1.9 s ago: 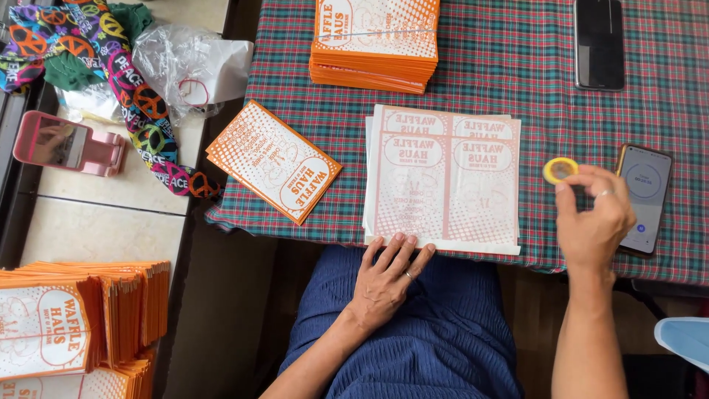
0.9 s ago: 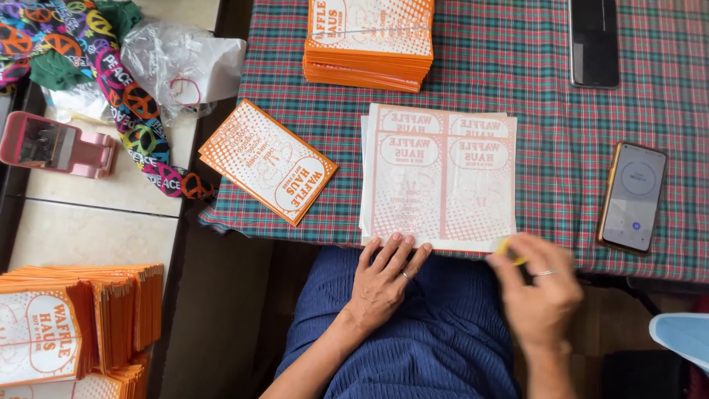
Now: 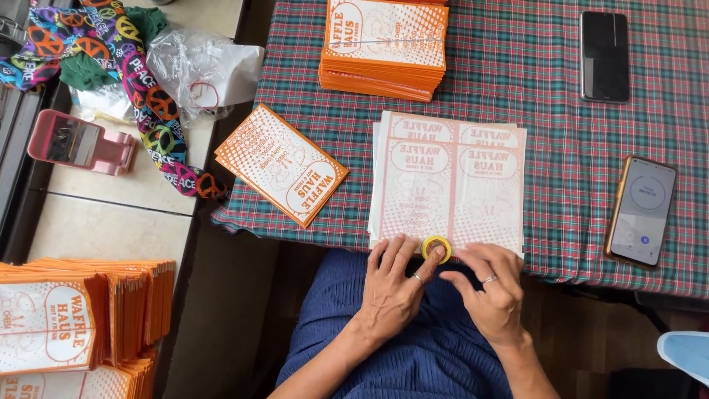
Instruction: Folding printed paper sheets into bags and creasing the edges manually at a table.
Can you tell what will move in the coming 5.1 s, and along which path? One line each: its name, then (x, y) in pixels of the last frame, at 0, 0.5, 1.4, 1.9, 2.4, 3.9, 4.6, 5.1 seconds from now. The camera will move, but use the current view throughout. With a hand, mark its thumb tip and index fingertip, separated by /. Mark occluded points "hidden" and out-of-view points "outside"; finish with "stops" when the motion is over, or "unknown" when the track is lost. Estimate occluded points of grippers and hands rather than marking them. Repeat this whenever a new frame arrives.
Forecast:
small round yellow creasing tool: (436, 248) (359, 249) (332, 215) stops
orange and white Waffle Haus paper sheet: (452, 198) (452, 198) (452, 198) (454, 201) (456, 197) (440, 188) stops
left hand: (424, 270)/(443, 250) (367, 262)/(360, 250) (365, 243)/(373, 233) (386, 258)/(393, 248) (410, 240)/(424, 232) (463, 264)/(467, 258) (473, 252)/(456, 254) (471, 251)/(455, 253)
right hand: (441, 272)/(457, 250) (457, 261)/(456, 254) (451, 261)/(456, 254) (448, 258)/(454, 247) (501, 248)/(499, 247) (491, 261)/(492, 261) (495, 259)/(499, 260) (494, 256)/(499, 260)

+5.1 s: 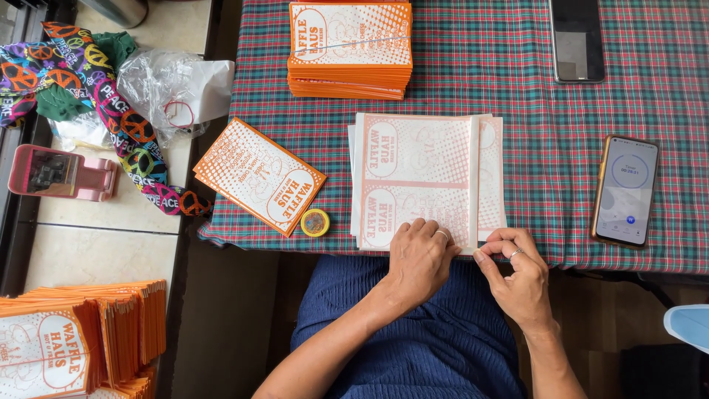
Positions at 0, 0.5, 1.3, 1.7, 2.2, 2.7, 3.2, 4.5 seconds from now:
left hand: (457, 246)/(441, 249) (457, 252)/(444, 250) (456, 251)/(446, 247) (457, 247)/(445, 245) (390, 247)/(376, 246) (372, 246)/(364, 250) (368, 243)/(361, 250) (358, 254)/(361, 240)
right hand: (479, 250)/(484, 253) (476, 250)/(481, 254) (478, 252)/(486, 251) (477, 277)/(467, 267) (448, 275)/(442, 257) (446, 272)/(439, 256) (455, 270)/(438, 256) (459, 269)/(432, 256)

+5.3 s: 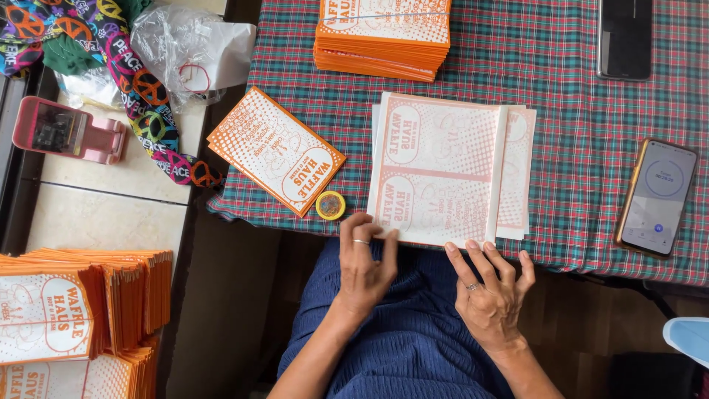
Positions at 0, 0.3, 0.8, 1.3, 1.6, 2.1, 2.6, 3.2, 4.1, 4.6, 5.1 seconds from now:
small round yellow creasing tool: (330, 205) (330, 205) (330, 205) (330, 205) (335, 202) (443, 242) (438, 253) (443, 244) (453, 246) (477, 255) (583, 228)
left hand: (392, 230)/(379, 232) (366, 232)/(374, 231) (440, 257)/(433, 245) (385, 235)/(387, 236) (343, 207)/(336, 190) (449, 255)/(449, 233) (447, 264)/(441, 245) (453, 256)/(447, 236) (429, 259)/(438, 242) (424, 262)/(440, 244) (463, 263)/(476, 254)
right hand: (470, 263)/(449, 248) (468, 262)/(450, 248) (470, 261)/(453, 247) (471, 260)/(453, 249) (469, 259)/(453, 249) (474, 262)/(456, 249) (468, 258)/(464, 249) (477, 259)/(476, 246) (439, 249)/(451, 246) (463, 260)/(473, 250) (568, 224)/(576, 225)

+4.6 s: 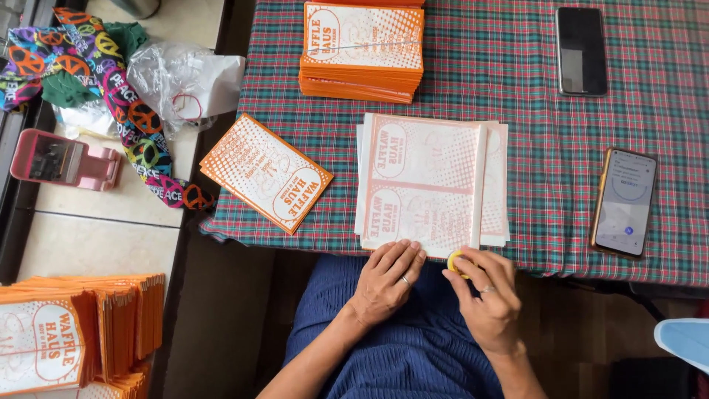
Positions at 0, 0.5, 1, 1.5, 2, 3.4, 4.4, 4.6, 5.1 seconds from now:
small round yellow creasing tool: (460, 263) (556, 233) stops
orange and white Waffle Haus paper sheet: (423, 186) (409, 192) (423, 228) (405, 263) (410, 255) (419, 268) (417, 282) (419, 286) (423, 276)
left hand: (411, 271)/(425, 254) (447, 271)/(459, 262) (464, 308)/(474, 303) (451, 252)/(456, 234) (425, 228)/(422, 224) (431, 238)/(425, 234) (421, 239)/(418, 239) stops
right hand: (447, 268)/(456, 258) (543, 230)/(551, 230) (494, 239)/(486, 237) (462, 261)/(454, 245) (457, 281)/(462, 268) (477, 275)/(476, 274) (474, 272)/(481, 266) (477, 272)/(477, 251) (482, 271)/(482, 268)

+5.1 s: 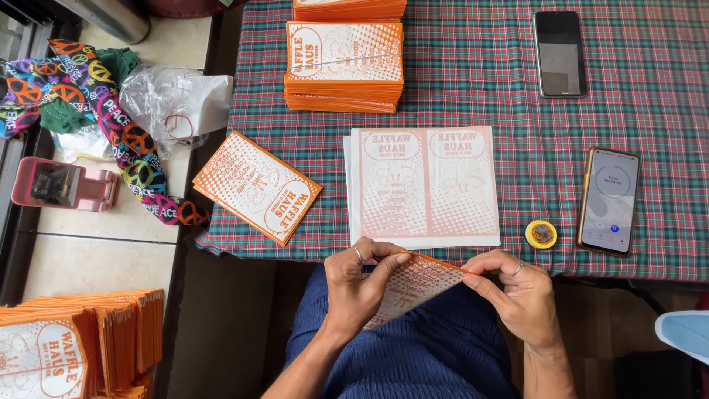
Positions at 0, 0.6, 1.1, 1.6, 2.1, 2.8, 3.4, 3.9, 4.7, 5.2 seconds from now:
left hand: (404, 253)/(402, 253) (397, 250)/(395, 247) (399, 244)/(399, 248) (417, 258)/(413, 260) (411, 254)/(410, 248) (419, 261)/(419, 258) (404, 255)/(401, 255) (407, 256)/(403, 254) (411, 256)/(406, 251) (414, 246)/(409, 244)
right hand: (466, 277)/(467, 274) (468, 275)/(471, 259) (448, 269)/(453, 259) (451, 277)/(456, 276) (449, 281)/(451, 270) (441, 288)/(445, 288) (444, 296)/(445, 289) (457, 289)/(458, 282) (467, 282)/(480, 269) (478, 267)/(499, 252)

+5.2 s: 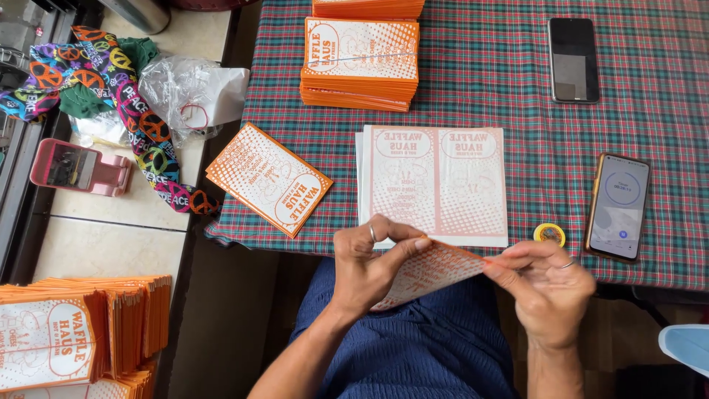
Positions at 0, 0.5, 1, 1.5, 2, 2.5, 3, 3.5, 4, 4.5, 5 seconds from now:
small round yellow creasing tool: (548, 236) (548, 236) (548, 236) (548, 236) (548, 236) (548, 236) (536, 233) (493, 252) (449, 186) (426, 214) (448, 145)
orange and white Waffle Haus paper sheet: (427, 270) (441, 245) (452, 180) (418, 202) stops
left hand: (425, 240)/(420, 238) (441, 222)/(435, 222) (426, 204)/(422, 198) (394, 254)/(395, 254) (392, 256)/(392, 253) (398, 252)/(388, 254) (397, 251)/(398, 247) (393, 251)/(398, 248) (393, 261)/(418, 251) (392, 254)/(406, 234) (398, 252)/(406, 228)
right hand: (486, 265)/(507, 251) (510, 238)/(518, 232) (515, 210)/(529, 221) (449, 253)/(444, 255) (445, 253)/(441, 256) (448, 250)/(450, 250) (519, 239)/(532, 219) (477, 254)/(489, 241) (432, 189)/(442, 181) (416, 221)/(422, 207) (433, 148)/(446, 141)

